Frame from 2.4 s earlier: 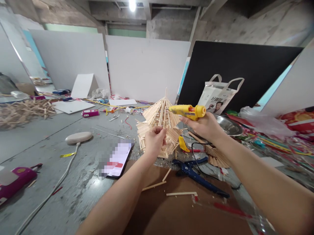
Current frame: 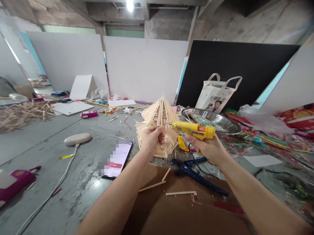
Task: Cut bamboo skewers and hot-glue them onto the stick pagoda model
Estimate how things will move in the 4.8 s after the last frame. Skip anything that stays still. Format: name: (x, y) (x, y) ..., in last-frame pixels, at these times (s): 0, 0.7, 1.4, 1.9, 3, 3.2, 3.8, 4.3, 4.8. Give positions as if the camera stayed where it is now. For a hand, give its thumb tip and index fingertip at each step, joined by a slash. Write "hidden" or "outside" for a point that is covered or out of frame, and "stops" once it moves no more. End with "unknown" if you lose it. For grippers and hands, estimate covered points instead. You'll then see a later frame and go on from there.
yellow hot glue gun: (195, 131) (192, 120) (191, 116) (190, 115) (175, 113) (175, 113) (176, 113) (175, 113) (178, 113)
left hand: (164, 126)/(163, 132) (163, 125)/(162, 132) (163, 125)/(162, 130) (163, 124)/(162, 130) (163, 126)/(165, 125) (164, 127)/(164, 127) (164, 124)/(162, 129) stops
right hand: (186, 135)/(182, 131) (182, 124)/(181, 125) (181, 116)/(180, 118) (180, 116)/(178, 118) (169, 110)/(167, 113) (169, 110)/(167, 114) (170, 110)/(167, 112) (169, 111)/(168, 114) (173, 109)/(169, 114)

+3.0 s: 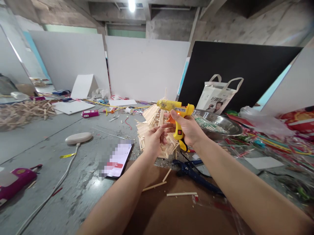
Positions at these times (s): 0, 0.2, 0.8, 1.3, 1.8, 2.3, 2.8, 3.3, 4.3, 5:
yellow hot glue gun: (178, 114) (177, 113) (178, 114) (177, 114) (180, 113) (190, 113) (214, 136) (216, 146) stops
left hand: (165, 126)/(166, 126) (165, 127)/(166, 127) (166, 124)/(163, 130) (166, 124)/(162, 130) (166, 126)/(164, 130) (161, 131)/(163, 128) (172, 139)/(175, 139) (162, 117)/(158, 114) (164, 112)/(161, 110) (164, 112)/(161, 111)
right hand: (171, 111)/(169, 114) (171, 110)/(169, 115) (172, 111)/(169, 113) (171, 112)/(170, 115) (175, 110)/(171, 114) (188, 109)/(180, 114) (214, 135)/(206, 137) (217, 144)/(208, 145) (216, 144)/(208, 146) (214, 145)/(207, 147)

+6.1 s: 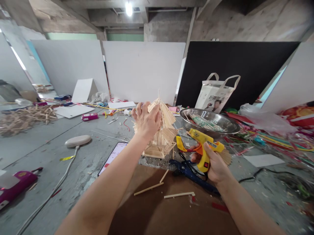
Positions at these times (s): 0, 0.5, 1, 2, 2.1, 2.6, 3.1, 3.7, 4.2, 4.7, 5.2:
bamboo skewer piece: (149, 189) (149, 189) (149, 189) (157, 184) (156, 185) (157, 187) (164, 181) (160, 181) (158, 181) stops
bamboo skewer piece: (179, 195) (179, 195) (179, 195) (179, 195) (179, 195) (179, 195) (179, 195) (181, 181) (148, 124) (153, 120) (153, 118)
left hand: (158, 113)/(159, 106) (159, 116)/(160, 108) (160, 117)/(161, 110) (152, 185)/(152, 185) (150, 185)/(151, 185) (149, 186)/(151, 186) (160, 181)/(159, 181) (163, 182)/(165, 180) (149, 129)/(149, 131) (152, 128)/(153, 128) (152, 128)/(153, 129)

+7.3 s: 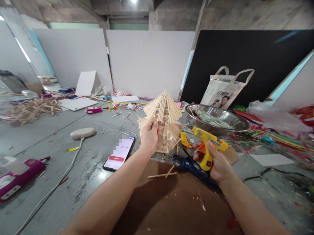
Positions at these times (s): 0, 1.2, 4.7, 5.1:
yellow hot glue gun: (209, 143) (209, 143) (224, 160) (224, 160)
blue cutters: (191, 166) (191, 166) (192, 161) (202, 151)
bamboo skewer piece: (160, 111) (160, 111) (160, 110) (169, 145)
left hand: (158, 121)/(161, 123) (157, 121)/(161, 124) (157, 119)/(159, 126) (164, 154)/(168, 159)
right hand: (207, 142)/(200, 144) (208, 142)/(201, 144) (205, 169)/(202, 166) (205, 166)/(206, 167)

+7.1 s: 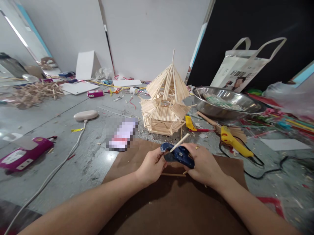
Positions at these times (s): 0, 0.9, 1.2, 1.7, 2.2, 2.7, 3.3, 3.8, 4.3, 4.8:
bamboo skewer piece: (178, 144) (180, 146) (179, 146) (181, 149) (181, 143) (182, 149) (184, 154) stops
left hand: (169, 153)/(168, 164) (170, 152)/(167, 162) (170, 154)/(166, 165) (168, 156)/(166, 165) (168, 154)/(166, 159) (169, 157)/(172, 160) (169, 158)/(174, 160) (170, 157)/(172, 163) (170, 157)/(171, 165) (171, 158)/(173, 165)
right hand: (187, 163)/(179, 147) (187, 163)/(181, 150) (188, 161)/(182, 147) (192, 162)/(185, 151) (188, 164)/(182, 150) (187, 163)/(180, 148) (190, 163)/(179, 143) (193, 165)/(178, 143) (189, 163)/(178, 144) (189, 163)/(179, 146)

